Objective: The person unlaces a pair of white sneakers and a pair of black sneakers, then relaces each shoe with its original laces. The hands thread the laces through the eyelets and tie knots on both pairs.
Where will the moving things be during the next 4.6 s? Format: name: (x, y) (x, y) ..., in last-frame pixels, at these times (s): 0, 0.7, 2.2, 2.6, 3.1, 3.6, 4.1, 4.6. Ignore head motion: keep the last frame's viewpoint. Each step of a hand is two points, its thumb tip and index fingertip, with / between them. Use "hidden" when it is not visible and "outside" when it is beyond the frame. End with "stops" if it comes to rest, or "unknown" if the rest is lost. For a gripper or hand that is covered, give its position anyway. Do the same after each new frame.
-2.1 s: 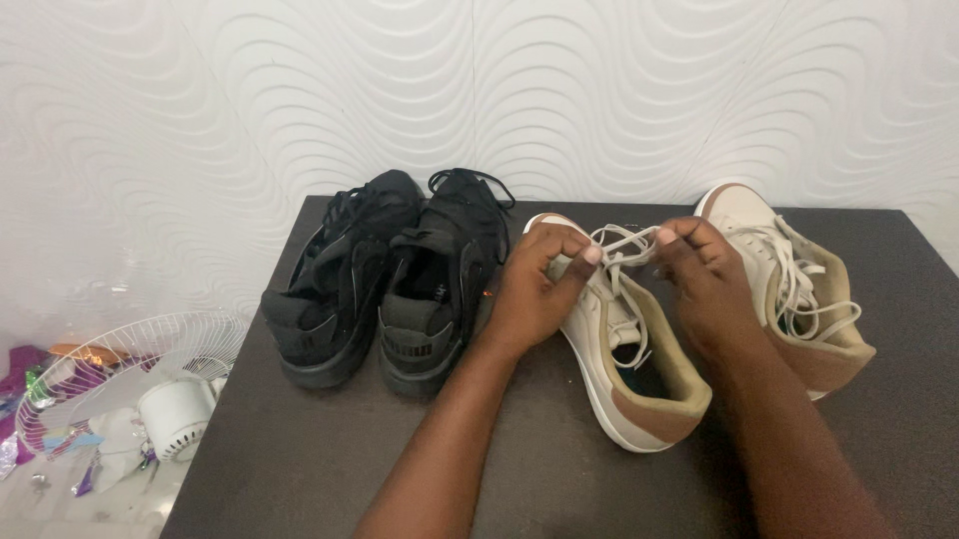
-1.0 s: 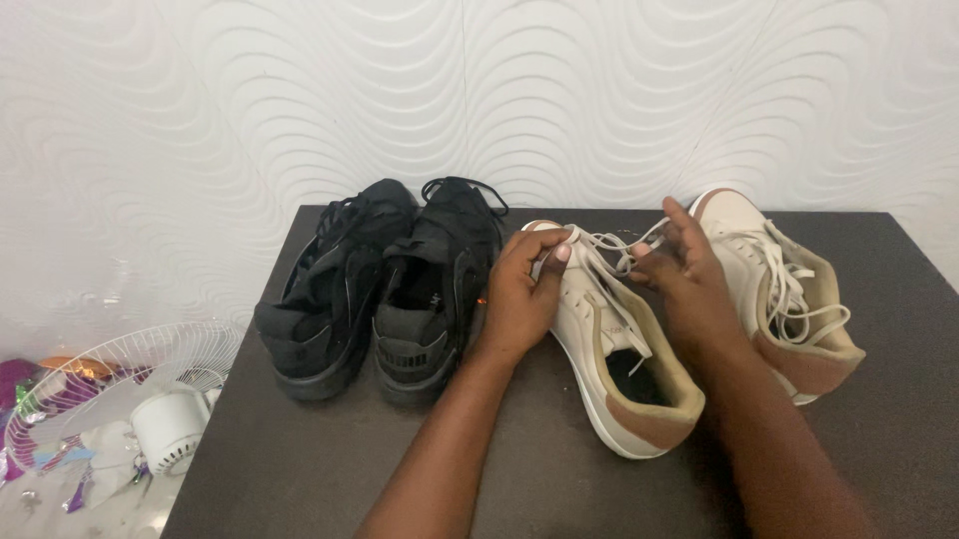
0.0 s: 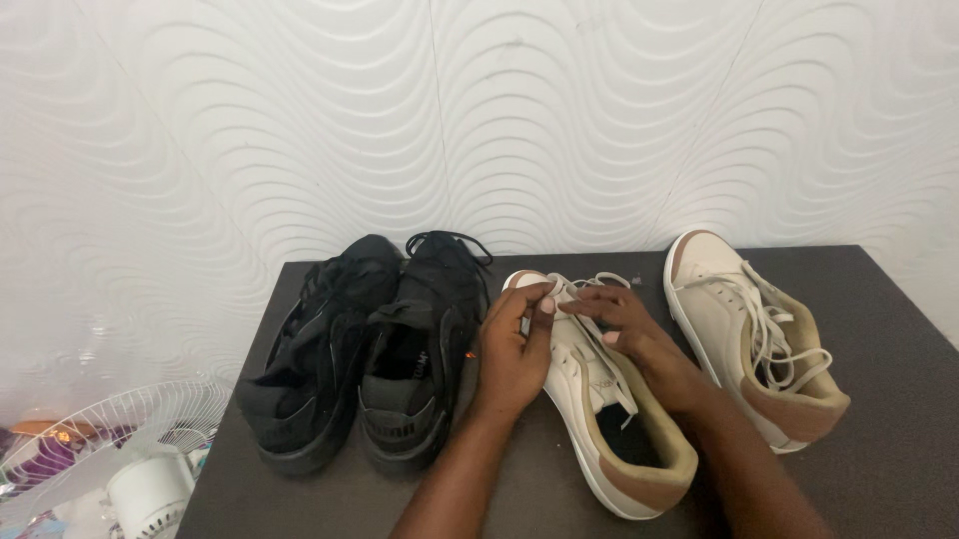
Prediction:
left hand: (550, 299)/(549, 287) (550, 301)/(551, 287) (566, 309)/(558, 296) (564, 307)/(557, 286) (548, 327)/(565, 302) (553, 328)/(570, 306) (551, 353)/(574, 330) (560, 361)/(555, 333)
right hand: (611, 337)/(567, 309) (599, 332)/(558, 307) (608, 314)/(610, 254) (602, 311)/(597, 286) (612, 316)/(586, 297) (590, 309)/(588, 313) (594, 309)/(593, 310) (617, 294)/(611, 283)

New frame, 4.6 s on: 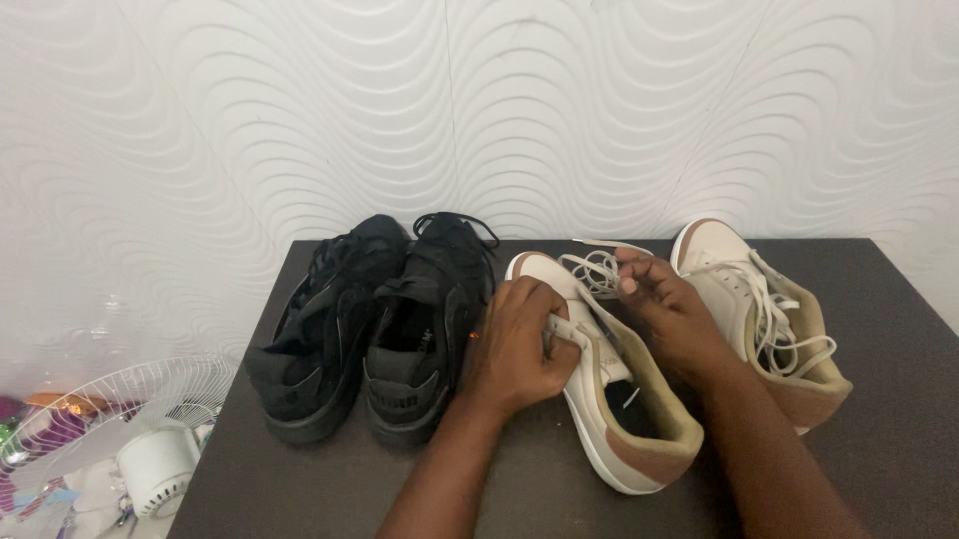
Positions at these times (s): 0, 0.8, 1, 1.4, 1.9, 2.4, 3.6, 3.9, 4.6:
white sneaker with brown trim: (605, 377) (613, 381) (614, 379) (613, 373) (591, 317) (589, 324) (581, 324) (585, 323) (591, 316)
white shoelace: (598, 269) (601, 271) (601, 269) (597, 272) (573, 251) (568, 259) (552, 257) (559, 252) (540, 253)
left hand: (562, 344)/(558, 316) (596, 316)/(593, 294) (584, 301)/(579, 294) (567, 289)/(562, 286) (527, 276)/(527, 278) (519, 277)/(527, 278) (521, 288)/(535, 296) (538, 289)/(547, 295) (533, 296)/(542, 287)
right hand: (621, 279)/(616, 269) (601, 309)/(598, 309) (604, 319)/(597, 300) (621, 340)/(621, 318) (618, 301)/(596, 287) (567, 333)/(576, 297) (560, 299)/(553, 277) (562, 281)/(557, 265) (548, 315)/(537, 293)

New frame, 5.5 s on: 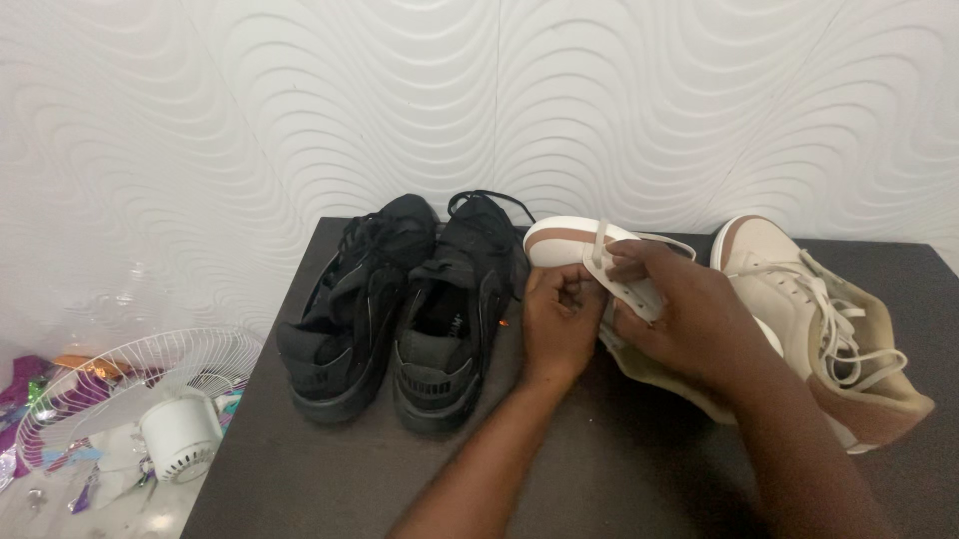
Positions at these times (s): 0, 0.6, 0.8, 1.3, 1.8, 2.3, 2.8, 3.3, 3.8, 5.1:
left hand: (601, 283)/(593, 273) (574, 311)/(566, 302) (575, 312)/(568, 304) (589, 302)/(562, 275) (570, 289)/(570, 288) (577, 300)/(571, 295) (572, 288)/(568, 294) (574, 295)/(564, 293) (582, 296)/(573, 291) (582, 293)/(572, 297)
right hand: (617, 315)/(617, 246) (618, 308)/(621, 256) (618, 310)/(612, 264) (616, 312)/(614, 265) (613, 312)/(611, 269) (616, 315)/(609, 270) (616, 309)/(615, 267) stops

